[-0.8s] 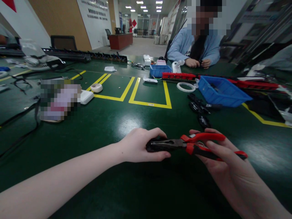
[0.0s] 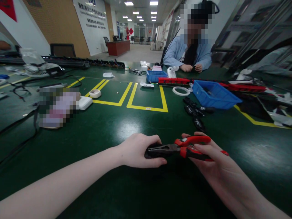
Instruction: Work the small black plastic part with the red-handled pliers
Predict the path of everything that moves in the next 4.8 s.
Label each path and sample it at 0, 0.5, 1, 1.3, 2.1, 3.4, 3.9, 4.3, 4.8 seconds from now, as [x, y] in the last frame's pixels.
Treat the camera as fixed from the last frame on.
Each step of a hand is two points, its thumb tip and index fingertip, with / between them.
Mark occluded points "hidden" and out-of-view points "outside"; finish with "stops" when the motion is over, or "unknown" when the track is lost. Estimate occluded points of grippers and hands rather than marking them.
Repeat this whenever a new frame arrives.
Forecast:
left hand: [165, 163]/[159, 152] [167, 165]/[154, 154] [167, 164]/[152, 155] [167, 164]/[155, 154] [168, 167]/[155, 155] [167, 165]/[158, 153] [168, 165]/[154, 158] [167, 166]/[156, 155] [168, 168]/[155, 158]

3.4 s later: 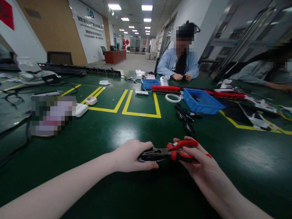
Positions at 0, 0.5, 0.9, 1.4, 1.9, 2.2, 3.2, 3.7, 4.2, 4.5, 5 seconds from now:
red-handled needle-nose pliers: [173, 151] [173, 151] [173, 152] [173, 152] [173, 152] [173, 153] [173, 152] [176, 147] [178, 145] [179, 147] [183, 150]
small black plastic part: [149, 156] [148, 157] [149, 158] [149, 159] [149, 158] [149, 159] [149, 157] [149, 155] [148, 151] [149, 152] [152, 151]
left hand: [158, 168]/[150, 157] [159, 168]/[147, 162] [159, 169]/[149, 159] [159, 171]/[148, 162] [159, 168]/[147, 162] [159, 170]/[149, 160] [155, 168]/[158, 156] [157, 164]/[158, 149] [156, 157]/[158, 147] [154, 153]/[153, 154] [151, 147]/[149, 149]
right hand: [181, 142]/[185, 136] [182, 143]/[185, 136] [180, 143]/[184, 137] [180, 146]/[185, 136] [181, 145]/[185, 135] [180, 146]/[185, 137] [180, 145]/[184, 136] [184, 139]/[187, 132] [189, 135]/[190, 129] [191, 139]/[191, 128] [186, 174]/[200, 128]

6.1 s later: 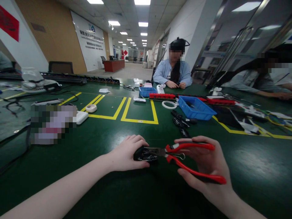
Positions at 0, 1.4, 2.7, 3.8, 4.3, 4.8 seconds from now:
red-handled needle-nose pliers: [176, 155] [171, 148] stops
left hand: [148, 165]/[149, 148] [149, 160]/[146, 155] [150, 161]/[146, 156] [150, 161]/[146, 155] [149, 158]/[146, 155] [150, 161]/[147, 153]
right hand: [178, 166]/[192, 140] [178, 142]/[180, 136] [179, 142]/[182, 135] [180, 142]/[182, 135] [178, 141]/[181, 135] [178, 144]/[182, 136]

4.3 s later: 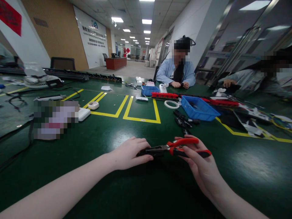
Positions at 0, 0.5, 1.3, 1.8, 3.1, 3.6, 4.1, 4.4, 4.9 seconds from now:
red-handled needle-nose pliers: [175, 148] [175, 149] [175, 149] [177, 159] [171, 152] [174, 152] [175, 155] [176, 157] [171, 153]
small black plastic part: [150, 153] [149, 153] [150, 154] [149, 154] [151, 157] [149, 156] [150, 158] stops
left hand: [152, 158]/[149, 154] [153, 160]/[150, 152] [155, 166]/[144, 154] [154, 166]/[145, 154] [154, 167]/[145, 159] [155, 165]/[145, 159] [155, 170]/[145, 160] stops
right hand: [183, 142]/[185, 135] [182, 144]/[186, 137] [181, 145]/[184, 136] [178, 165]/[192, 146] [179, 142]/[178, 141] [184, 146]/[184, 139] [182, 154]/[186, 139] [180, 158]/[189, 141] [180, 145]/[181, 139]

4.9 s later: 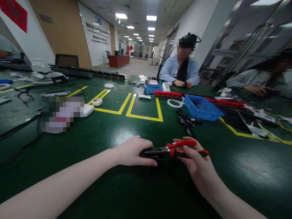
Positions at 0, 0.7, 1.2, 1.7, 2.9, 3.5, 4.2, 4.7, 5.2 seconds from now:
red-handled needle-nose pliers: [174, 150] [174, 152] [177, 149] [176, 152] [168, 145] [166, 151] [172, 148] [173, 144] [171, 147]
small black plastic part: [152, 155] [152, 155] [153, 152] [153, 157] [149, 154] [152, 155] [149, 144] [145, 141] [144, 142]
left hand: [157, 166]/[148, 156] [159, 170]/[155, 157] [163, 165]/[162, 155] [164, 170]/[160, 162] [154, 141]/[151, 147] [159, 151]/[157, 152] [155, 144]/[155, 146] [155, 151]/[152, 135] [147, 148]/[149, 139]
right hand: [183, 142]/[184, 137] [182, 145]/[182, 138] [184, 142]/[184, 137] [184, 143]/[185, 139] [169, 156]/[173, 129] [169, 159]/[164, 145] [170, 154]/[168, 144] [170, 152]/[170, 141] [169, 154]/[168, 143]

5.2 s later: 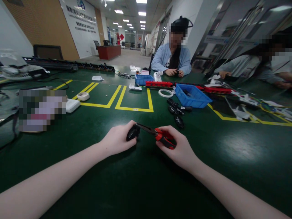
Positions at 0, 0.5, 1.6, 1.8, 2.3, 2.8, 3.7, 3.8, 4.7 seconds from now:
red-handled needle-nose pliers: [158, 134] [155, 138] [120, 149] [118, 147] [117, 149] [128, 148] [160, 133] [162, 131] [161, 137]
small black plastic part: [133, 132] [133, 129] [122, 123] [122, 124] [123, 125] [123, 126] [131, 138] stops
left hand: [136, 138]/[138, 129] [135, 135]/[136, 124] [124, 128]/[122, 120] [125, 129]/[124, 121] [125, 129]/[126, 121] [125, 129]/[126, 122] [133, 144]/[135, 135] [133, 144]/[135, 134] [134, 143]/[140, 137]
right hand: [157, 141]/[156, 131] [157, 144]/[154, 132] [125, 157]/[118, 141] [124, 155]/[115, 140] [123, 155]/[115, 144] [133, 153]/[126, 141] [164, 138]/[158, 125] [166, 136]/[160, 122] [162, 142]/[159, 130]

